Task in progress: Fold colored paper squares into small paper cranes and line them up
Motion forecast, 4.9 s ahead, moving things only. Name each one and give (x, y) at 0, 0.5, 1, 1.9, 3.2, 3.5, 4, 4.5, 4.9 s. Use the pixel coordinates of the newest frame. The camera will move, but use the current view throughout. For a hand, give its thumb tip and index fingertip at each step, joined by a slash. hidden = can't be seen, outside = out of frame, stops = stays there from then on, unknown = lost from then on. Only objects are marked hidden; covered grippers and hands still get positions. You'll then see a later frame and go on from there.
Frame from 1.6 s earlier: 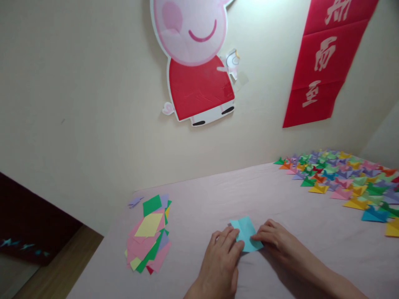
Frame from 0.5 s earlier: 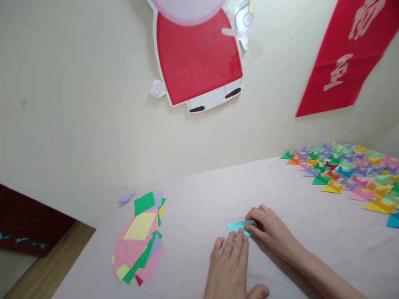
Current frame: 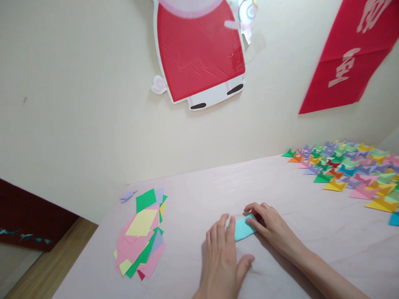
left hand: (246, 252)/(235, 220) (241, 239)/(241, 244) (265, 269)/(248, 230) (270, 276)/(248, 234) (269, 278)/(250, 236) (270, 280)/(250, 237) (270, 280)/(246, 238) (257, 279)/(235, 243) (243, 241)/(235, 219)
right hand: (249, 218)/(245, 215) (251, 227)/(256, 236) (250, 218)/(253, 223) (249, 217)/(248, 219) (249, 215)/(247, 220) (250, 215)/(246, 219) (252, 229)/(245, 213) (259, 222)/(246, 210) (250, 231)/(243, 216)

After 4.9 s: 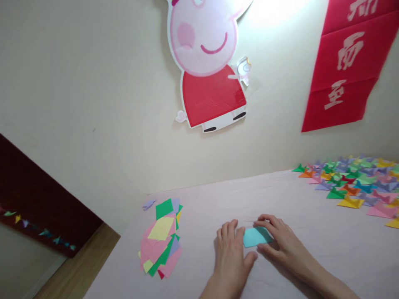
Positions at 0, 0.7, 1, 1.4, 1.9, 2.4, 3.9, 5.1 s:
light blue origami paper: (257, 237) (256, 238) (257, 240) (258, 242) (247, 234) (244, 234) (251, 251) (250, 233)
left hand: (254, 251)/(245, 230) (253, 250)/(250, 233) (252, 250)/(250, 231) (261, 256)/(254, 241) (240, 225)/(234, 224) (248, 234)/(239, 219) (247, 232)/(247, 226) (250, 235)/(253, 242)
right hand: (260, 243)/(253, 228) (259, 244)/(253, 225) (258, 245)/(254, 235) (258, 237)/(255, 240) (256, 232)/(252, 220) (256, 235)/(251, 236) (254, 239)/(254, 246) (259, 234)/(259, 240)

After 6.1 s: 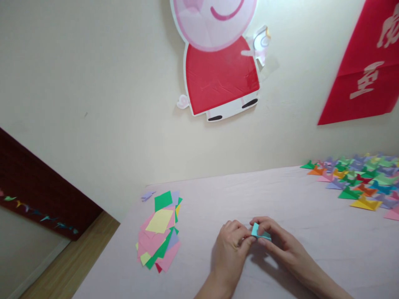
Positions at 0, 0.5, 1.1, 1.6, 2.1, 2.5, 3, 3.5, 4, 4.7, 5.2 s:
light blue origami paper: (258, 233) (260, 241) (254, 237) (256, 245) (252, 239) (253, 239) (252, 239) stops
left hand: (251, 237)/(257, 243) (253, 235)/(254, 245) (255, 236)/(255, 241) (249, 247)/(255, 240) (256, 270)/(255, 253) (253, 272)/(254, 248) (254, 273)/(253, 248) (253, 273)/(254, 248) (252, 272)/(251, 255) (254, 273)/(255, 252) (258, 276)/(256, 248)
right hand: (258, 238)/(257, 238) (260, 235)/(263, 241) (257, 234)/(257, 238) (254, 231)/(256, 238) (253, 224)/(249, 229) (265, 248)/(258, 245) (261, 237)/(256, 243) (256, 242)/(256, 247) (252, 237)/(255, 244) stops

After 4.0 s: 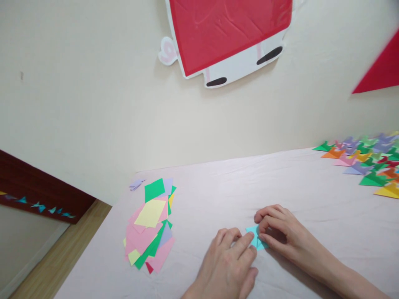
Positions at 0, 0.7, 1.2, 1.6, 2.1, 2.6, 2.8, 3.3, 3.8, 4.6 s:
light blue origami paper: (256, 238) (257, 237) (255, 235) (255, 234) (256, 233) (258, 237) (257, 236) (248, 235) (249, 240) (250, 239)
left hand: (258, 273)/(258, 253) (261, 273)/(261, 249) (265, 275)/(262, 244) (266, 274)/(261, 241) (266, 270)/(261, 243) (266, 266)/(257, 250) (267, 266)/(258, 248) (272, 279)/(259, 241) (247, 255)/(254, 241) (246, 245)/(246, 245)
right hand: (259, 233)/(262, 240) (261, 231)/(264, 238) (261, 232)/(264, 239) (260, 230)/(262, 237) (264, 238)/(262, 234) (270, 230)/(262, 228) (264, 238)/(257, 226) (266, 229)/(259, 235) (255, 234)/(249, 240) (256, 243)/(255, 249)

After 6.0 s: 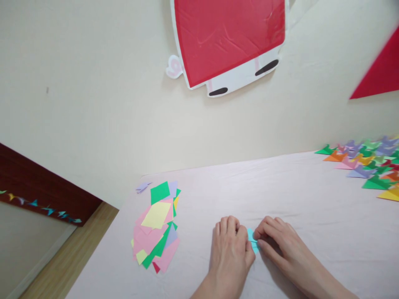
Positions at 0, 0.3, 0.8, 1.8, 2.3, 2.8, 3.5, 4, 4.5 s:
light blue origami paper: (252, 241) (250, 240) (250, 244) (251, 246) (254, 243) (259, 253) (251, 237) (255, 243) (252, 241)
left hand: (241, 241)/(247, 238) (242, 245)/(249, 239) (241, 245)/(248, 239) (240, 252)/(246, 241) (244, 251)/(250, 245) (254, 252)/(258, 236) (246, 236)/(245, 234) (246, 264)/(258, 252) (246, 265)/(256, 257)
right hand: (258, 239)/(257, 245) (254, 241)/(253, 243) (258, 242)/(250, 241) (259, 245)/(251, 241) (257, 243)/(252, 234) (261, 231)/(256, 225) (260, 238)/(258, 245) (263, 246)/(260, 252) (256, 239)/(261, 246)

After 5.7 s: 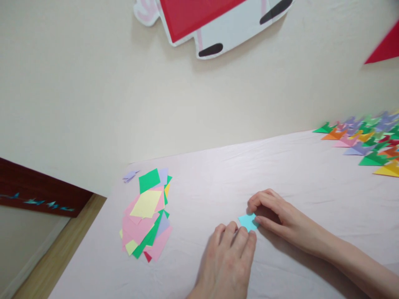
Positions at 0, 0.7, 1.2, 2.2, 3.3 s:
left hand: (249, 249)/(255, 233) (242, 251)/(250, 242) (239, 254)/(259, 240) (249, 230)/(252, 222) (241, 218)/(246, 221)
right hand: (257, 219)/(253, 217) (264, 222)/(250, 216) (259, 223)/(255, 226) (261, 218)/(254, 223) (254, 211)/(256, 217)

